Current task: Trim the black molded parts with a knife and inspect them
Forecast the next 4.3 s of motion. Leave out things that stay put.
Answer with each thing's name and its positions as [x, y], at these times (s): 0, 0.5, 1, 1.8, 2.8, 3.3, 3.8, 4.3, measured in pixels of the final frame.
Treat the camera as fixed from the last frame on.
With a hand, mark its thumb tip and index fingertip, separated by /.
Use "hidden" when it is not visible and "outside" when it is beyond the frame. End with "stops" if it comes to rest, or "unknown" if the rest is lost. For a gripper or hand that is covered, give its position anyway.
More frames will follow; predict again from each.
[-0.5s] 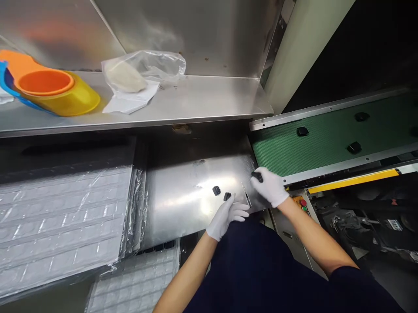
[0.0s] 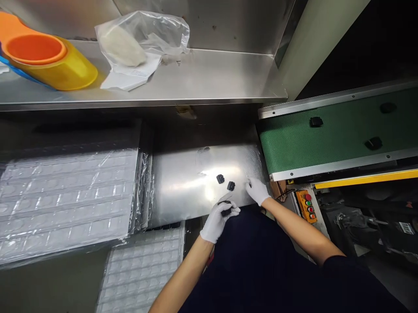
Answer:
black molded part: [226, 209] [254, 222] [291, 246] [304, 251] [297, 254] [295, 257] [273, 253] [248, 223]
slim trimming knife: [250, 183] [268, 200] [303, 232] [311, 234] [320, 244] [312, 248] [277, 194] [245, 187]
left hand: [233, 205]/[235, 200] [269, 230]/[267, 221] [324, 270]/[312, 254] [341, 281]/[326, 264] [333, 287]/[319, 262] [329, 292]/[316, 266] [301, 292]/[294, 258] [259, 218]/[254, 218]

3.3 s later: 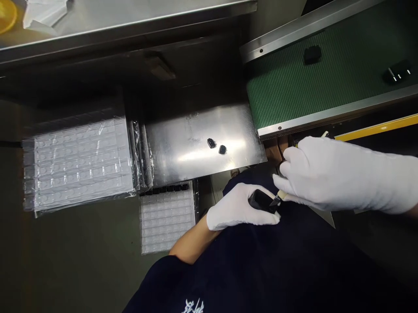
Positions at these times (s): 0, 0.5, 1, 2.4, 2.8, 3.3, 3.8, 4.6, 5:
black molded part: [263, 202] [234, 196] [222, 174] [409, 221] outside hidden hidden hidden hidden
black molded part: [312, 55] [312, 55] [312, 55] [326, 63] [329, 180] [337, 192] [250, 178] [214, 172] [255, 186]
slim trimming knife: [282, 194] [256, 147] [237, 150] [237, 150] [237, 150] [237, 150] [237, 150] [260, 143] [285, 177]
left hand: [280, 226]/[277, 206] [248, 224]/[250, 198] [230, 168]/[230, 170] [332, 80]/[330, 70] [349, 200]/[333, 185] [353, 209]/[341, 200] [267, 184]/[263, 179] [228, 177]/[225, 181] [272, 202]/[247, 201]
right hand: [291, 174]/[298, 184] [248, 149]/[258, 160] [234, 149]/[235, 149] [406, 224]/[407, 213] outside outside [239, 153]/[242, 156] [243, 146]/[238, 142] [275, 170]/[288, 163]

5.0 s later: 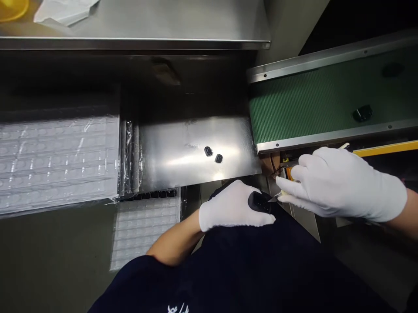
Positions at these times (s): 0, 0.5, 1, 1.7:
black molded part: [261, 203] [310, 231] [325, 241] [305, 233]
slim trimming knife: [283, 194] [290, 205] [294, 209] [295, 195]
left hand: [277, 219]/[254, 217] [299, 238]/[280, 231] [308, 243]/[292, 236] [297, 241]/[291, 224]
right hand: [281, 191]/[290, 183] [299, 211]/[314, 207] [308, 219]/[324, 214] [305, 203]/[309, 197]

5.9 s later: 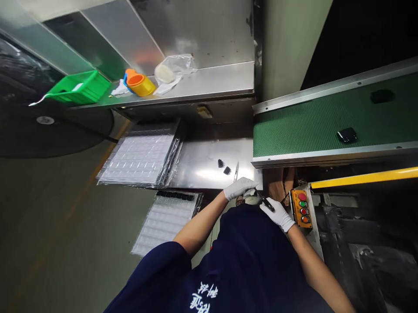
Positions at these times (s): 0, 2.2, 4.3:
black molded part: [220, 163] hidden [208, 167]
black air blow gun: [267, 203] [242, 184] [245, 191]
right hand: [261, 206]/[261, 204] [239, 188]/[247, 192] [243, 198]/[247, 198]

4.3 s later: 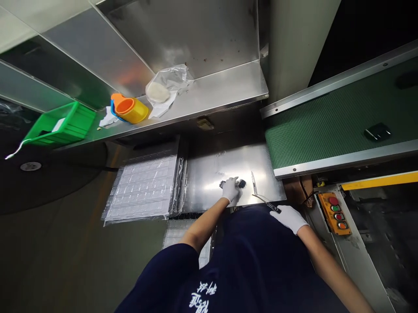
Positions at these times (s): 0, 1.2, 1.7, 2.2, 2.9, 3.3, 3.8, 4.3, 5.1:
black molded part: [242, 183] [235, 198] [221, 196] [220, 194] [219, 192] [216, 194] [206, 198] [205, 202] [226, 205]
black air blow gun: [272, 207] [261, 207] [246, 203] [252, 202] [258, 202] [272, 204] [280, 207] hidden hidden
left hand: [241, 185]/[238, 180] [237, 196]/[234, 197] [226, 197]/[223, 197] unknown
right hand: [272, 216]/[276, 214] [260, 208]/[266, 209] [248, 204]/[252, 206] [250, 206]/[255, 209] [257, 207]/[262, 210] [268, 209]/[272, 211] [269, 203]/[272, 202] [269, 202]/[269, 207] [233, 202]/[227, 214]

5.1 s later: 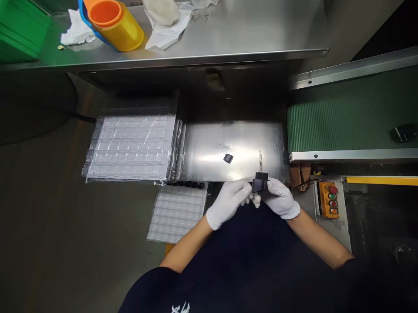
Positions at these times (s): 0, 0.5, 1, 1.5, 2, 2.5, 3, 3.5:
black molded part: [260, 183] [239, 189] [224, 187] [240, 188] [247, 201] [254, 204] [247, 195] [244, 191]
left hand: [253, 186]/[252, 200] [243, 196]/[242, 199] [227, 194]/[226, 209] [243, 194]/[242, 205] [242, 199]/[240, 205] [242, 200]/[240, 205] [244, 187]/[235, 199] [241, 182]/[233, 196]
right hand: [266, 182]/[252, 192] [244, 183]/[242, 201] [225, 210]/[253, 212] [269, 173]/[269, 195] [237, 211]/[237, 196] [245, 212]/[241, 197] [255, 192]/[243, 184] [252, 189]/[244, 177]

